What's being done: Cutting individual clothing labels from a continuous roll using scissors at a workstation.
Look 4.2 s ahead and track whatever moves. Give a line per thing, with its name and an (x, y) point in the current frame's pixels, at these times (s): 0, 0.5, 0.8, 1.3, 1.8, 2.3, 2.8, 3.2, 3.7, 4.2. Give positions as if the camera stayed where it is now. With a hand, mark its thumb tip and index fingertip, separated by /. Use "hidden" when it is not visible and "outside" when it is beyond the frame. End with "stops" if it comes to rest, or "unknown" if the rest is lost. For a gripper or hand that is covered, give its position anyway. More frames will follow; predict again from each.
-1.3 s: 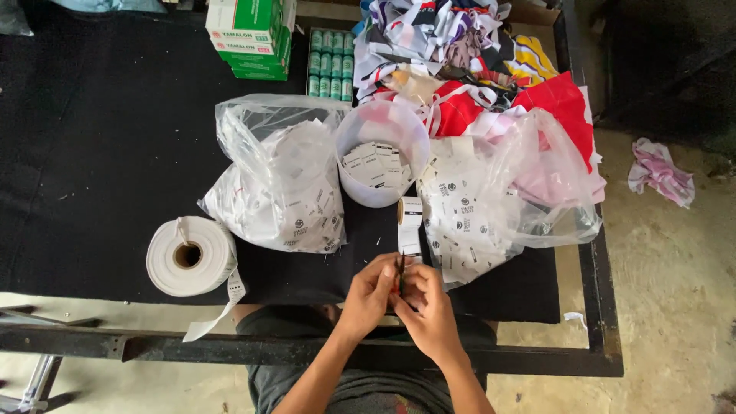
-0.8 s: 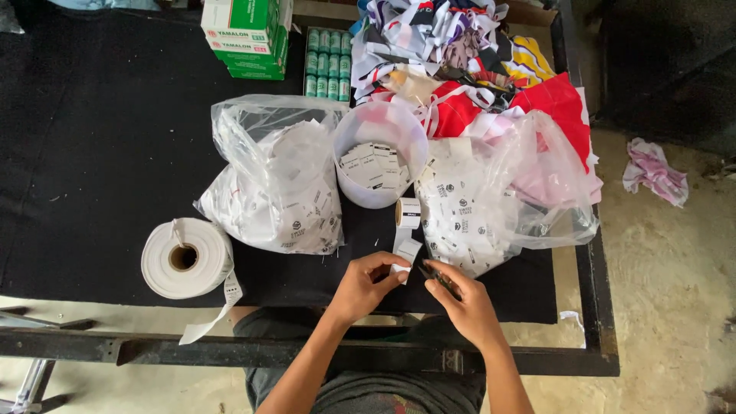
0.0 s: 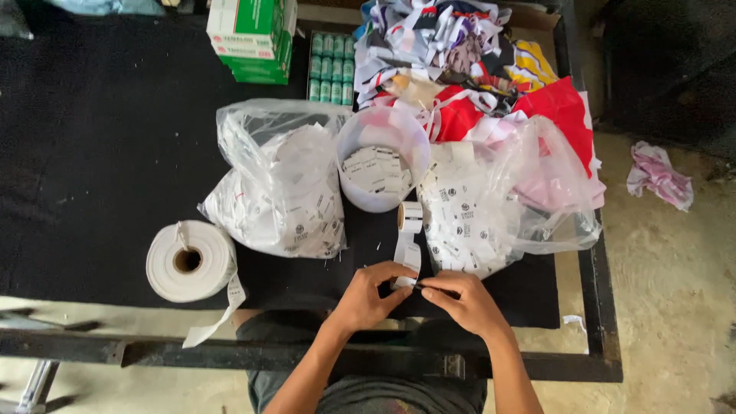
left hand: (412, 288)/(418, 274) (413, 293)/(419, 277) (414, 293)/(419, 277) (415, 293)/(422, 277) (415, 290)/(422, 277) (414, 290)/(423, 277) (415, 293)/(422, 277) (406, 286)/(418, 273) (397, 278)/(411, 268) (402, 277)/(403, 260)
right hand: (424, 288)/(415, 283) (422, 293)/(416, 289) (422, 293)/(416, 290) (422, 293)/(414, 290) (421, 289)/(411, 283) (421, 289)/(412, 287) (420, 289)/(411, 286) (423, 288)/(414, 280) (429, 284)/(432, 258) (425, 291)/(425, 269)

